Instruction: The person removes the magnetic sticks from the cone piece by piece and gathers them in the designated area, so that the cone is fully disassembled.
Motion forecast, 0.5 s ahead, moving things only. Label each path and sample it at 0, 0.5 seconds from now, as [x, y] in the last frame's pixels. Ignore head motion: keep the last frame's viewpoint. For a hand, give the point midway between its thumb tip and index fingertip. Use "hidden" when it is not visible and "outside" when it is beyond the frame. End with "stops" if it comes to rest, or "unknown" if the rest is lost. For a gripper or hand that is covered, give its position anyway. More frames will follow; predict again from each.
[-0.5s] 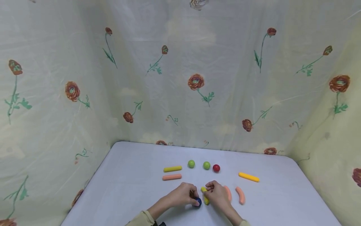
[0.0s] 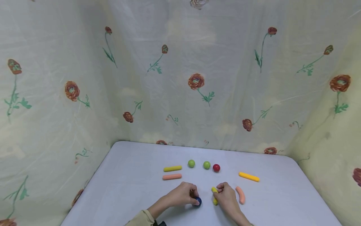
dark blue magnetic ball: [197, 202] [199, 178]
left hand: [201, 195] [204, 174]

